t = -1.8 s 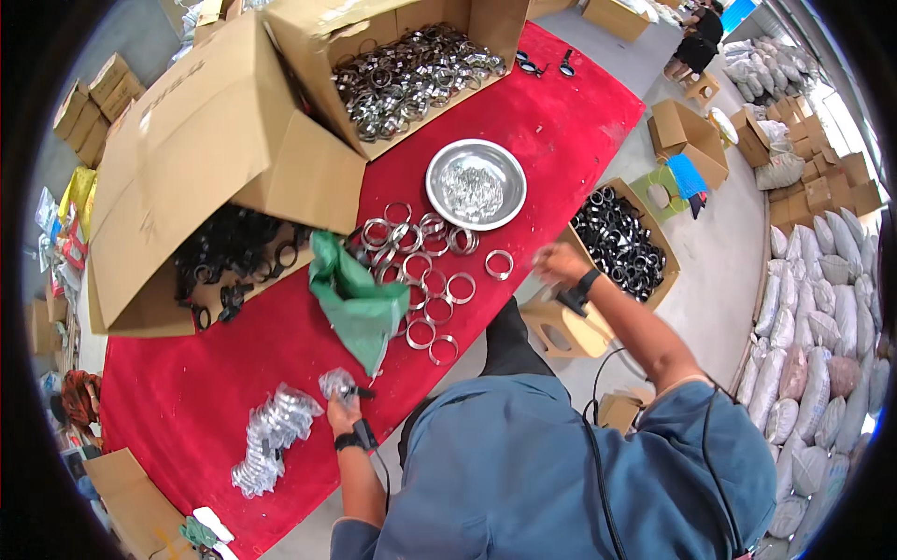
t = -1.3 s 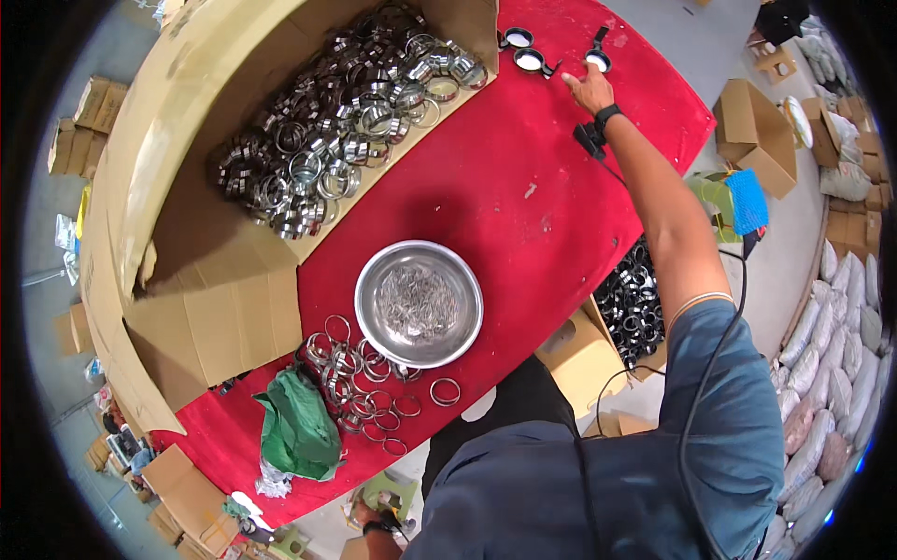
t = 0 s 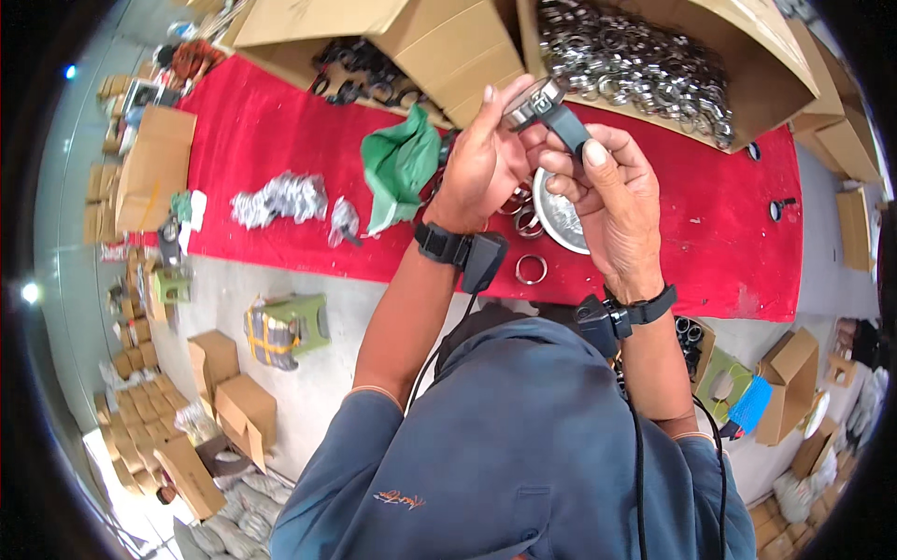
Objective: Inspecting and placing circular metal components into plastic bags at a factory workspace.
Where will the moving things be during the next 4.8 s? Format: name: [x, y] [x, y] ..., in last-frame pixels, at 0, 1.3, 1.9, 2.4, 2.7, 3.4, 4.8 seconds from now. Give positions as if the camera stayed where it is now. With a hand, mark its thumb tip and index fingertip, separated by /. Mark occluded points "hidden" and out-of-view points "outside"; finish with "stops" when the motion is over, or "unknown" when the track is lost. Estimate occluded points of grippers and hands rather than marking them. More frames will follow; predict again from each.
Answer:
steel flip lid with black handle: [534, 105] [461, 128] [451, 140] [448, 152] [449, 153] [462, 160] [631, 174]
left hand: [481, 89]/[540, 83] [284, 233]/[348, 172] [266, 250]/[322, 182] [254, 267]/[321, 192] [249, 265]/[318, 191] [276, 243]/[331, 191] [592, 140]/[615, 149]
right hand: [599, 146]/[586, 134] [438, 245]/[393, 274] [428, 243]/[386, 286] [431, 251]/[390, 281] [428, 246]/[394, 268] [431, 234]/[390, 246] [719, 267]/[683, 238]

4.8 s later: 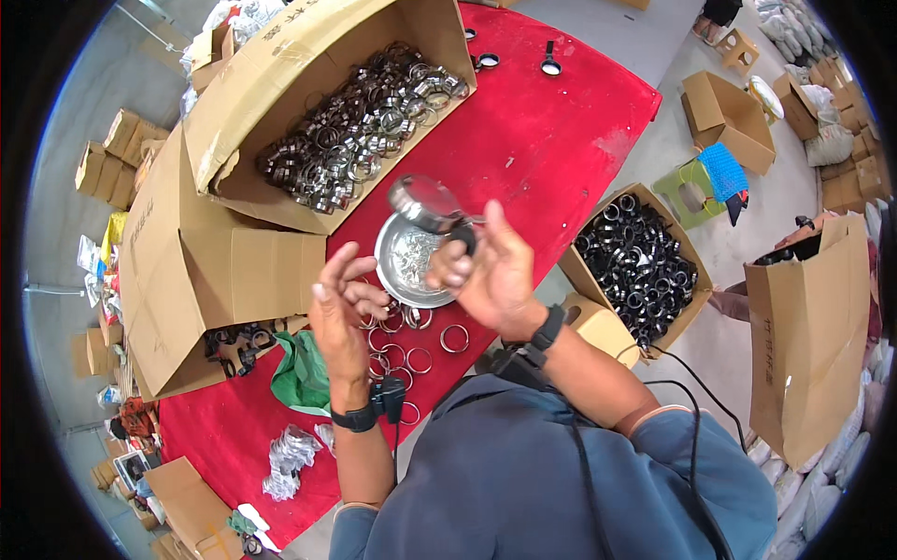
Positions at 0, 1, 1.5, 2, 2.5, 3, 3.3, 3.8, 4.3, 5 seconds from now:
steel flip lid with black handle: [425, 204] [479, 296] [472, 313] [441, 334] [470, 341] [455, 336] [444, 340] [425, 349] [489, 348] [421, 349]
left hand: [311, 285]/[347, 250] [365, 337]/[414, 305] [393, 327]/[450, 294] [366, 356]/[437, 307] [363, 356]/[433, 309] [368, 364]/[418, 319] [373, 373]/[426, 321] [377, 379]/[428, 330] [377, 379]/[434, 333] [374, 376]/[426, 331]
right hand: [492, 206]/[439, 236] [587, 323]/[500, 356] [536, 356]/[496, 357] [485, 381]/[466, 367] [558, 332]/[499, 374] [524, 332]/[496, 367] [517, 341]/[466, 362] [488, 353]/[462, 382] [538, 331]/[507, 397] [481, 367]/[456, 385]

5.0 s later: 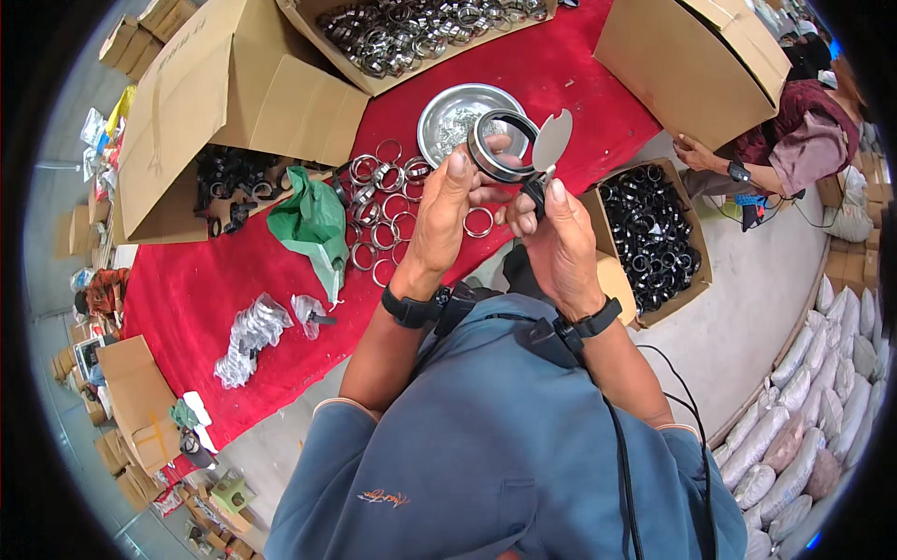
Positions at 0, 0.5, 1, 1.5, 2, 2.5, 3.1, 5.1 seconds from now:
steel flip lid with black handle: [505, 146] [484, 145] [433, 147] [430, 87] [458, 74] [466, 57] [471, 51] [272, 188]
steel flip lid with black handle: [568, 2] [568, 2] [568, 2] [568, 2] [568, 2] [573, 6] [562, 37] [343, 168]
steel flip lid with black handle: [569, 3] [569, 3] [569, 3] [569, 3] [569, 3] [607, 29] [578, 41] [318, 149]
left hand: [451, 149]/[505, 140] [482, 181]/[513, 170] [456, 174]/[478, 162] [450, 100]/[459, 103] [482, 78]/[481, 85] [490, 62]/[489, 70] [496, 56]/[496, 66] [311, 170]/[315, 173]
right hand: [561, 182]/[523, 203] [536, 199]/[496, 205] [476, 193]/[458, 208] [581, 31]/[584, 29] [582, 12]/[601, 13] [581, 16]/[592, 18] [569, 45]/[573, 41] [334, 189]/[324, 203]

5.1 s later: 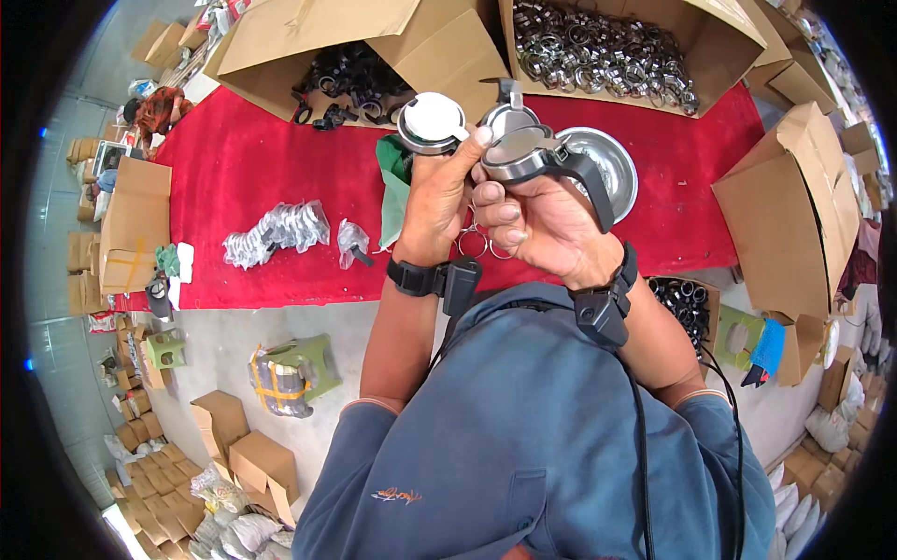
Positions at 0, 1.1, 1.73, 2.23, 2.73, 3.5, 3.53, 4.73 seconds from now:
steel flip lid with black handle: [432, 123] [415, 139] [425, 135] [427, 137] [389, 118] [381, 132] [385, 134] [485, 183]
steel flip lid with black handle: [521, 155] [493, 198] [465, 154] [469, 164] [479, 169] [587, 130] [587, 124] [625, 110]
steel flip lid with black handle: [507, 123] [488, 163] [477, 181] [481, 189] [458, 144] [458, 164] [461, 170] [552, 222]
left hand: [481, 134]/[478, 137] [470, 179]/[458, 139] [449, 135]/[453, 127] [450, 139]/[455, 129] [439, 136]/[429, 117] [429, 170]/[420, 129] [433, 176]/[424, 132] [535, 258]/[526, 200]
right hand: [499, 166]/[484, 172] [537, 208]/[500, 221] [535, 153]/[507, 182] [526, 161]/[505, 194] [542, 191]/[525, 218] [660, 166]/[608, 192] [670, 167]/[614, 188] [594, 199]/[619, 159]

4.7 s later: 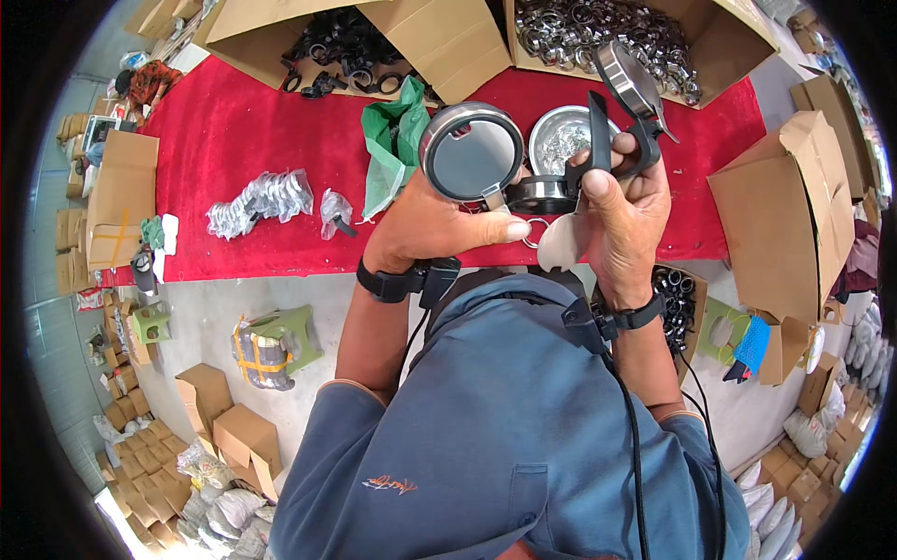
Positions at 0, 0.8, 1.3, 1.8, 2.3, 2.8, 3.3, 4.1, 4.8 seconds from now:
steel flip lid with black handle: [471, 151] [481, 133] [502, 143] [508, 172] [539, 232] [521, 224] [436, 249] [321, 287] [282, 304]
steel flip lid with black handle: [629, 81] [631, 94] [659, 128] [618, 162] [582, 173] [555, 186] [536, 193] [344, 254] [309, 260]
steel flip lid with black handle: [541, 195] [583, 197] [603, 199] [589, 221] [568, 252] [552, 230] [448, 276] [317, 334] [293, 320]
left hand: [521, 233]/[515, 171] [518, 198]/[509, 147] [533, 191]/[529, 160] [546, 222]/[538, 193] [565, 266]/[562, 229] [554, 253]/[538, 211] [531, 266]/[486, 195] [354, 308]/[349, 281] [310, 322]/[296, 285]
right hand: [588, 175]/[617, 136] [569, 145]/[595, 127] [599, 163]/[615, 143] [595, 191]/[606, 179] [569, 231]/[575, 204] [546, 241]/[546, 209] [515, 255]/[518, 215] [343, 289]/[345, 273] [309, 300]/[312, 288]

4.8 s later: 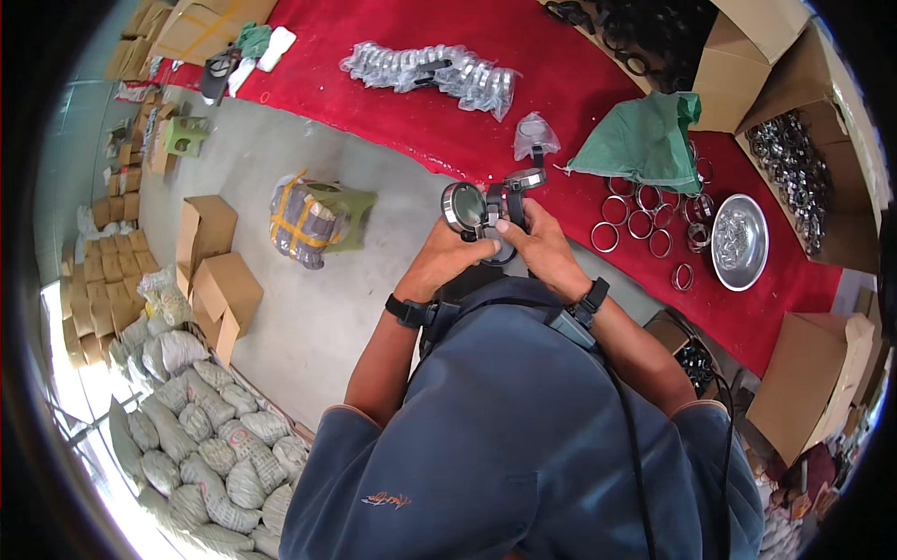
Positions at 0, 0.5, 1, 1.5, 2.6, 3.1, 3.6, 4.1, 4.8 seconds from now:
steel flip lid with black handle: [464, 207] [342, 163] [291, 152] [259, 123] [272, 74] stops
steel flip lid with black handle: [526, 181] [391, 119] [338, 103] [332, 86] [327, 60] [354, 73] [342, 80] [351, 82] [304, 56]
steel flip lid with black handle: [496, 241] [351, 181] [309, 153] [316, 121] [297, 66] [283, 84] stops
small clear plastic bag: hidden hidden hidden hidden hidden hidden [292, 45] [293, 15] outside
left hand: [499, 249]/[489, 195] [344, 195]/[357, 143] [301, 157]/[295, 168] [268, 131]/[263, 136] [263, 76]/[264, 76] [265, 52]/[266, 51] [295, 50]/[294, 49] [287, 25]/[289, 26] outside
right hand: [501, 222]/[502, 208] [374, 164]/[385, 150] [325, 144]/[336, 137] [319, 116]/[326, 109] [308, 70]/[319, 76] [339, 81]/[343, 89] [326, 90]/[328, 98] [334, 92]/[336, 99] [299, 48]/[311, 53]

